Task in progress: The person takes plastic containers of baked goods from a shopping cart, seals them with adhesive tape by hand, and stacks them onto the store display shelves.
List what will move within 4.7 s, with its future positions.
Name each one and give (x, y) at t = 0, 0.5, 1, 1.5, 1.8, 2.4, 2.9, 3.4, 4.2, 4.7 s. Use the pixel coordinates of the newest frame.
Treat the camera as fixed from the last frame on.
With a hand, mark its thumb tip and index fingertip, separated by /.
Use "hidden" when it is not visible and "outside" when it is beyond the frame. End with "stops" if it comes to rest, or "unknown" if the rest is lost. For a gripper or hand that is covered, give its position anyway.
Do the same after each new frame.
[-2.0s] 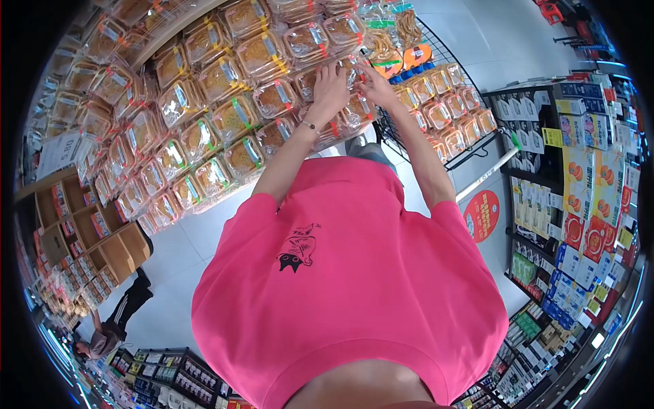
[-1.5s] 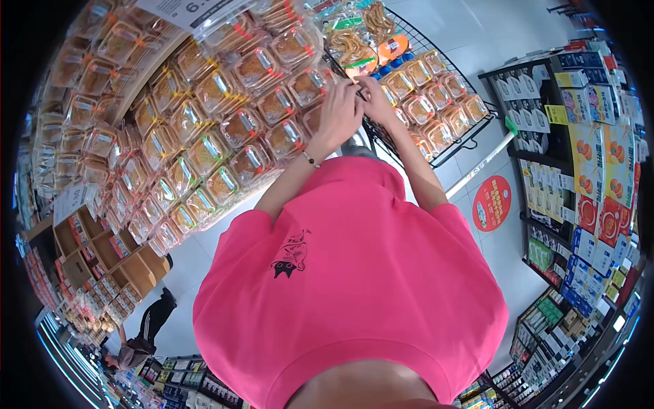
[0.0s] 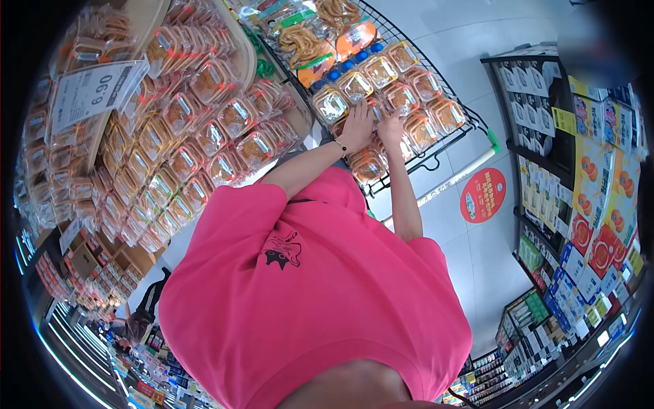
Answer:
clear pastry container with red label: (373, 111) (372, 112) (349, 127) (311, 153) (277, 154) (252, 152) (253, 148) (253, 147) (251, 152) (251, 152)
left hand: (369, 133)/(368, 111) (361, 132)/(365, 112) (346, 145)/(342, 129) (308, 174)/(305, 153) (282, 171)/(275, 153) (255, 167)/(241, 149) (259, 163)/(241, 146) (261, 162)/(240, 146) (317, 142)/(315, 136) (375, 126)/(377, 125)
right hand: (384, 122)/(393, 113) (374, 125)/(384, 119) (360, 128)/(367, 121) (326, 147)/(330, 135) (296, 146)/(293, 136) (269, 144)/(269, 128) (270, 139)/(266, 124) (266, 141)/(269, 126) (316, 129)/(312, 127) (389, 112)/(386, 112)

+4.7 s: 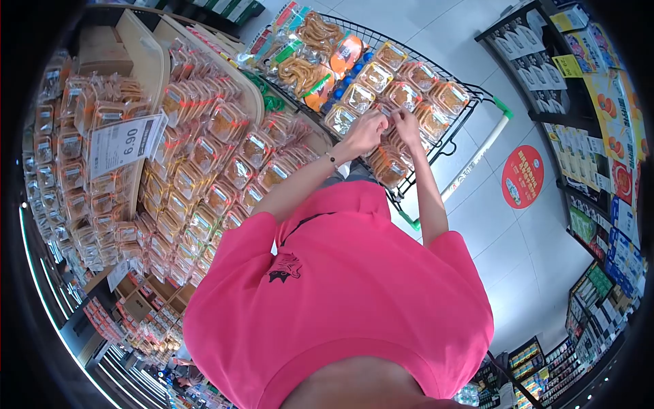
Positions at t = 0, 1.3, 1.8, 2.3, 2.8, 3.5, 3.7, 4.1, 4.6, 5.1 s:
clear pastry container with red label: (404, 96) (401, 94) (399, 94) (380, 119) (354, 150) (277, 179) (251, 176) (234, 173) stops
left hand: (381, 126)/(382, 125) (404, 116)/(399, 92) (394, 117)/(392, 95) (383, 136)/(372, 118) (366, 167)/(348, 147) (285, 196)/(267, 181) (262, 192)/(244, 181) (242, 188)/(226, 181) (241, 189)/(231, 180) (236, 189)/(229, 181)
right hand: (394, 111)/(392, 113) (413, 98)/(410, 90) (409, 101)/(403, 100) (395, 112)/(391, 112) (364, 141)/(358, 132) (284, 174)/(279, 160) (261, 178)/(249, 160) (253, 170)/(235, 153) (252, 172)/(239, 161) (248, 169)/(236, 159)

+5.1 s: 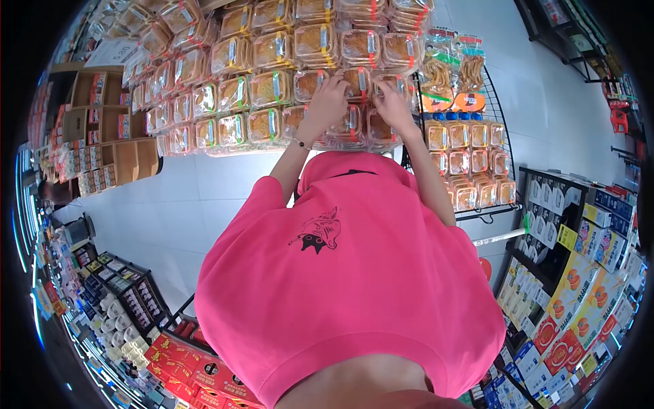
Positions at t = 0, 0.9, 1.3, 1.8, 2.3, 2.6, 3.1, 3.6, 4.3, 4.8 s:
clear pastry container with red label: (499, 163) (499, 163) (499, 163) (499, 163) (497, 160) (497, 161) (489, 168) (455, 173) (407, 92) (393, 89)
left hand: (342, 97)/(346, 86) (441, 152)/(441, 150) (481, 167)/(484, 161) (487, 171)/(494, 163) (490, 170)/(493, 157) (490, 173)/(493, 157) (481, 168)/(479, 161) (448, 185)/(439, 170) (407, 112)/(401, 93) (391, 102)/(393, 88)
right hand: (377, 96)/(376, 79) (441, 152)/(439, 145) (478, 169)/(479, 163) (498, 170)/(501, 164) (496, 163)/(499, 162) (496, 171)/(499, 163) (488, 179)/(492, 163) (454, 186)/(455, 169) (416, 114)/(416, 97) (407, 110)/(410, 91)

